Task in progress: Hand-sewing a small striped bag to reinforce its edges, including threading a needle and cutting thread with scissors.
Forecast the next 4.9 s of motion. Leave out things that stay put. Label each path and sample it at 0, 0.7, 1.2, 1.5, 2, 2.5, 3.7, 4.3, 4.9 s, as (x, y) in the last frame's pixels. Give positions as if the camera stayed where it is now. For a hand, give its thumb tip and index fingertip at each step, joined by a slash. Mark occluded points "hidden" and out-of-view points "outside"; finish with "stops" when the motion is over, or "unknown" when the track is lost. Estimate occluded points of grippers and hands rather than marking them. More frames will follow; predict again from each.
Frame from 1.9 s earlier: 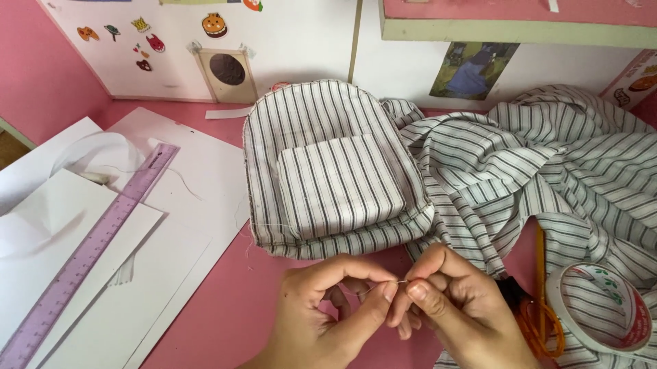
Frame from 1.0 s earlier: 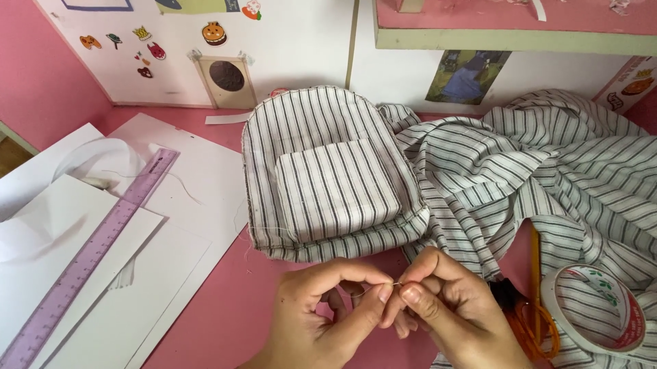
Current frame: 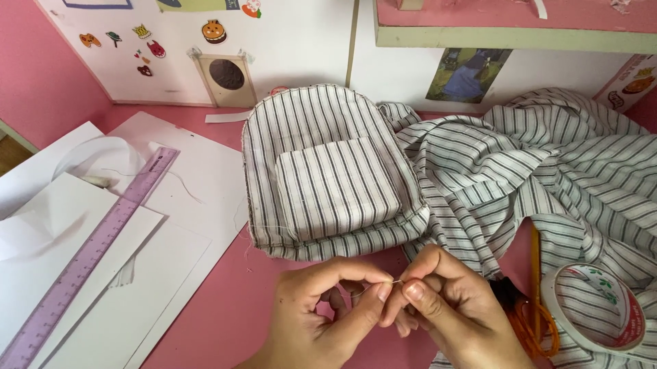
sewing needle: (397, 281) (397, 280) (394, 277) (393, 277) (394, 277) (395, 276) (394, 279) (392, 279) (380, 277)
length of white thread: (390, 282) (390, 282) (388, 279) (387, 278) (389, 280) (390, 278) (389, 280) (368, 282) (348, 283)
left hand: (388, 286)/(391, 285) (389, 285)/(392, 286) (387, 284)/(388, 287) (386, 286)/(386, 285) (388, 287)/(387, 289) (387, 286)/(388, 288) (383, 287)/(389, 285) (388, 288)/(387, 278) (368, 282)/(368, 279)
right hand: (407, 286)/(403, 296) (406, 288)/(400, 298) (407, 281)/(402, 297) (405, 280)/(402, 297) (405, 278)/(402, 296) (404, 279)/(402, 297) (401, 284)/(397, 299) (396, 292)/(391, 287) (392, 290)/(376, 276)

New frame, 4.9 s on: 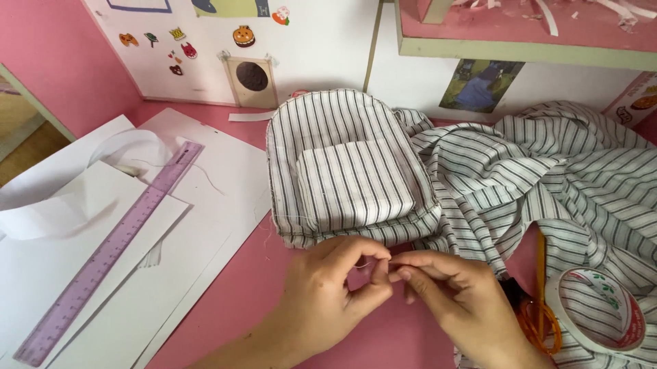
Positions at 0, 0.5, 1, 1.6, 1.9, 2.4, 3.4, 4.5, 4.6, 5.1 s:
sewing needle: (393, 264) (405, 248) (409, 264) stops
length of white thread: (365, 264) (384, 248) (402, 259) stops
left hand: (384, 265)/(385, 261) (370, 237)/(372, 241) (395, 258)/(400, 257) (394, 257)/(401, 259) (395, 257)/(400, 258) (394, 255)/(400, 255) (401, 261)/(407, 259) (406, 268)/(414, 256) (405, 266)/(413, 256) (399, 261)/(409, 257)
right hand: (404, 277)/(389, 264) (420, 261)/(402, 249) (423, 269)/(404, 268) (419, 271)/(402, 269) (419, 269)/(401, 266) (419, 267)/(400, 264) stops

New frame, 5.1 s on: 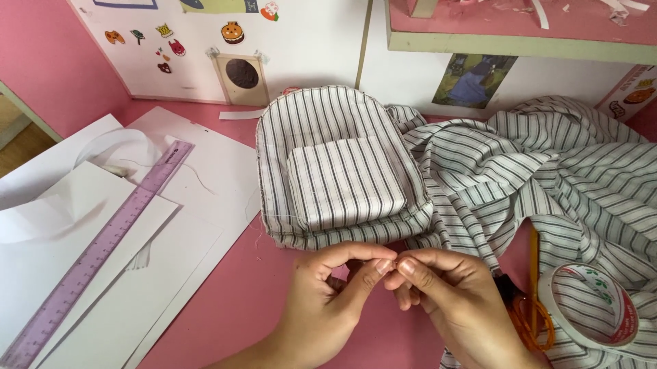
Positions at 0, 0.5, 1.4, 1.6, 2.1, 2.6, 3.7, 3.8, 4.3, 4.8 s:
sewing needle: (396, 262) (400, 259) (408, 252) (404, 251) (435, 239) (446, 232) (345, 267) (353, 266) (424, 281) (424, 271)
length of white thread: (394, 261) (388, 260) (377, 258) (373, 260) (400, 257) (385, 259) (242, 276) (250, 281) (354, 246) (339, 268)
left hand: (389, 261)/(399, 257) (392, 266)/(399, 261) (333, 216)/(337, 224) (350, 235)/(352, 237) (390, 283)/(383, 298) (366, 252)/(362, 274) (164, 266)/(178, 288) (175, 265)/(193, 286) (277, 185)/(292, 216) (223, 228)/(230, 249)
right hand: (406, 266)/(390, 265) (403, 265)/(389, 271) (428, 264)/(411, 243) (429, 263)/(409, 241) (464, 231)/(448, 232) (473, 214)/(460, 214) (366, 267)/(347, 257) (378, 265)/(359, 253) (457, 259)/(439, 250) (458, 270)/(440, 256)

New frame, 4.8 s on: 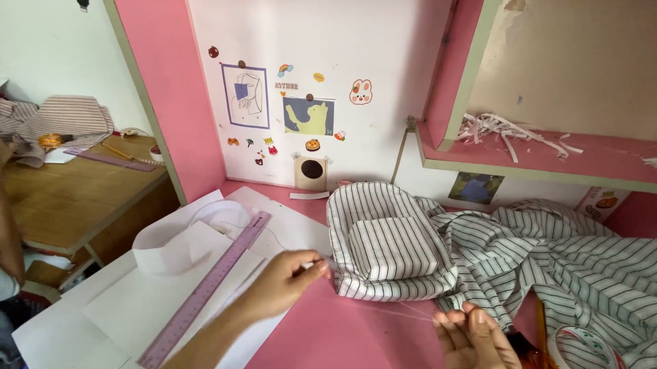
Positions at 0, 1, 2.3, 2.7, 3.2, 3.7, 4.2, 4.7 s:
orange-handled scissors: (526, 351) (526, 351) (526, 351) (526, 351) (526, 351) (526, 351) (526, 351) (544, 337)
yellow spool of white thread: (331, 263) (326, 280) (295, 252) (298, 261) (281, 262) (272, 257) stops
length of white thread: (400, 307) (415, 327) (398, 341) (407, 345) (403, 352) (404, 348) (398, 347) (397, 348)
left hand: (330, 270)/(330, 286) (327, 288)/(322, 284) (294, 258)/(289, 264) (291, 249)/(295, 244) (293, 264)/(287, 257) (285, 245)/(286, 239) (283, 243)/(297, 239) (280, 238)/(297, 235)
right hand: (484, 317)/(469, 308) (541, 347)/(524, 333) (532, 346)/(515, 338) (560, 351)/(547, 345) (545, 332)/(530, 309) (545, 333)/(542, 319) (529, 366)/(542, 365) (558, 352)/(565, 352)

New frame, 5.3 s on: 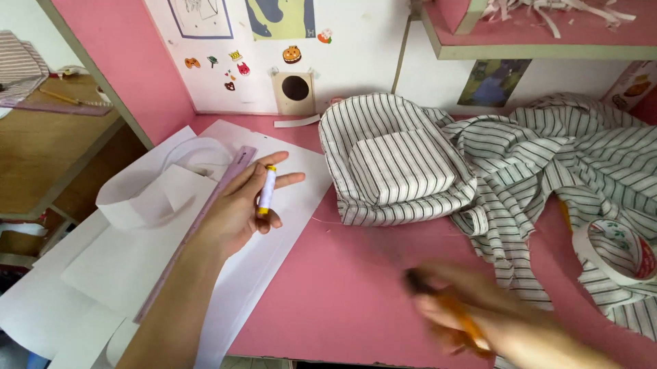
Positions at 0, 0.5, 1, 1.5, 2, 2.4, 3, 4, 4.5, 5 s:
orange-handled scissors: (423, 287) (307, 250) (295, 260) (313, 257) (555, 189) (544, 211) (549, 211) hidden hidden hidden
yellow spool of white thread: (267, 191) (273, 185) (267, 185) (258, 191) (279, 200) (289, 202) hidden (294, 187) stops
length of white thread: (334, 222) (406, 231) (401, 234) (420, 235) (422, 273) (417, 276) (337, 221) (518, 31) (506, 56) (495, 78)
left hand: (264, 165)/(289, 157) (264, 162)/(287, 159) (255, 161)/(273, 159) (251, 165)/(263, 161) (276, 184)/(271, 169) (304, 213)/(301, 216) (300, 191)/(301, 197) (520, 18)/(520, 41) (519, 41)/(518, 49) (498, 53)/(499, 68)
right hand: (441, 299)/(417, 268) (306, 255)/(306, 278) (284, 266)/(301, 284) (313, 281)/(320, 271) (543, 203)/(586, 180) (538, 234)/(556, 183) (373, 273)/(375, 269) (522, 52)/(502, 61) (504, 78)/(493, 65) (494, 93)/(485, 75)

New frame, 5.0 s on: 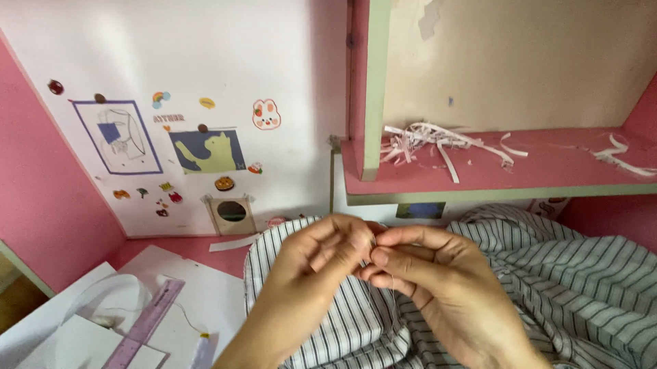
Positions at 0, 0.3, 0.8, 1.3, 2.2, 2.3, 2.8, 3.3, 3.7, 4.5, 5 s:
length of white thread: (376, 249) (370, 244) (357, 266) (362, 270) (357, 270) (358, 269) (360, 269) (354, 270) (354, 268) (360, 261) (361, 261)
left hand: (365, 236)/(374, 245) (348, 235)/(365, 232) (345, 264)/(360, 245) (355, 270)/(361, 262) (353, 264)/(355, 269) (352, 263)/(353, 269) (352, 265)/(355, 273) (346, 264)/(347, 278) (342, 262)/(342, 277) (347, 262)/(352, 254) (354, 258)/(355, 256)
right hand: (383, 258)/(374, 236) (377, 264)/(371, 236) (371, 272)/(367, 237) (370, 276)/(365, 238) (367, 281)/(364, 242) (368, 281)/(363, 242) (370, 277)/(364, 241) (356, 278)/(345, 269) (362, 270)/(356, 276) (364, 264)/(358, 263) (364, 263)/(357, 263)

